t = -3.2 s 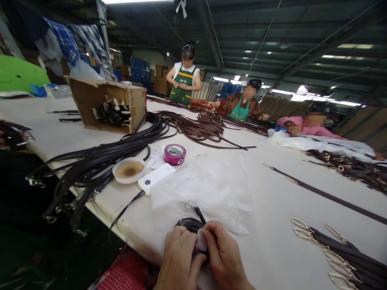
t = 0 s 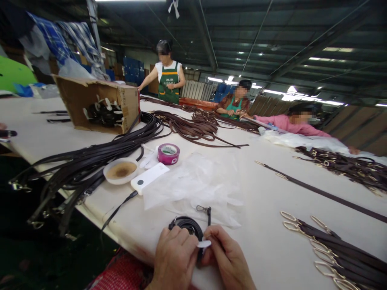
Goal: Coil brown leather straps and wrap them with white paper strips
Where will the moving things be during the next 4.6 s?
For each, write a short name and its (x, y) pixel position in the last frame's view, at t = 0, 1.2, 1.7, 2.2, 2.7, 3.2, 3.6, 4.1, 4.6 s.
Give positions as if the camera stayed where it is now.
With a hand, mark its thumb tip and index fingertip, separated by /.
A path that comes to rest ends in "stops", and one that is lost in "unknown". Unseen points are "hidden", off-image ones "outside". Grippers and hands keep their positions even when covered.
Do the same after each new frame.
left hand: (191, 243)/(196, 251) (190, 240)/(196, 240) unknown
right hand: (208, 235)/(204, 240) (199, 233)/(200, 243) (200, 235)/(203, 243) (202, 238)/(202, 240) (203, 246)/(205, 251) (203, 244)/(202, 250) (201, 240)/(203, 247) (200, 247)/(200, 240) (201, 241)/(197, 234)

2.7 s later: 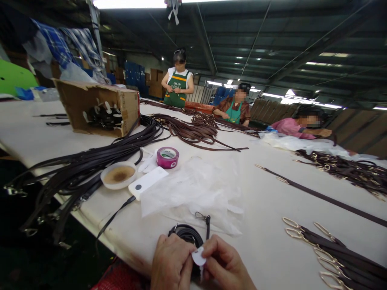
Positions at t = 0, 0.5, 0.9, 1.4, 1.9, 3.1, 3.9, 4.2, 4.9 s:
right hand: (203, 255)/(205, 261) (203, 253)/(202, 259) (200, 250)/(203, 257) (199, 257)/(200, 249) (201, 250)/(197, 243) (193, 251)/(198, 252) (202, 250)/(204, 257) (202, 254)/(205, 258) (199, 247)/(204, 259)

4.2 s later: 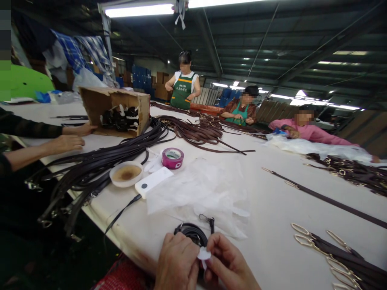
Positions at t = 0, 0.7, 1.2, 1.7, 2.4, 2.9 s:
coiled dark leather strap: (192, 238) (192, 238) (199, 242) (206, 269) (205, 269) (222, 250)
white paper strip: (204, 255) (206, 264) (213, 263) (227, 238) (219, 234) (240, 226)
left hand: (195, 256)/(200, 266) (197, 257)/(202, 264) (202, 264)/(205, 274) (208, 218)/(208, 246) (219, 232)/(226, 252) (225, 236)/(227, 240)
right hand: (207, 254)/(209, 259) (203, 247)/(209, 260) (222, 237)/(218, 252) (237, 204)/(236, 219) (229, 191)/(231, 206) (255, 177)/(252, 177)

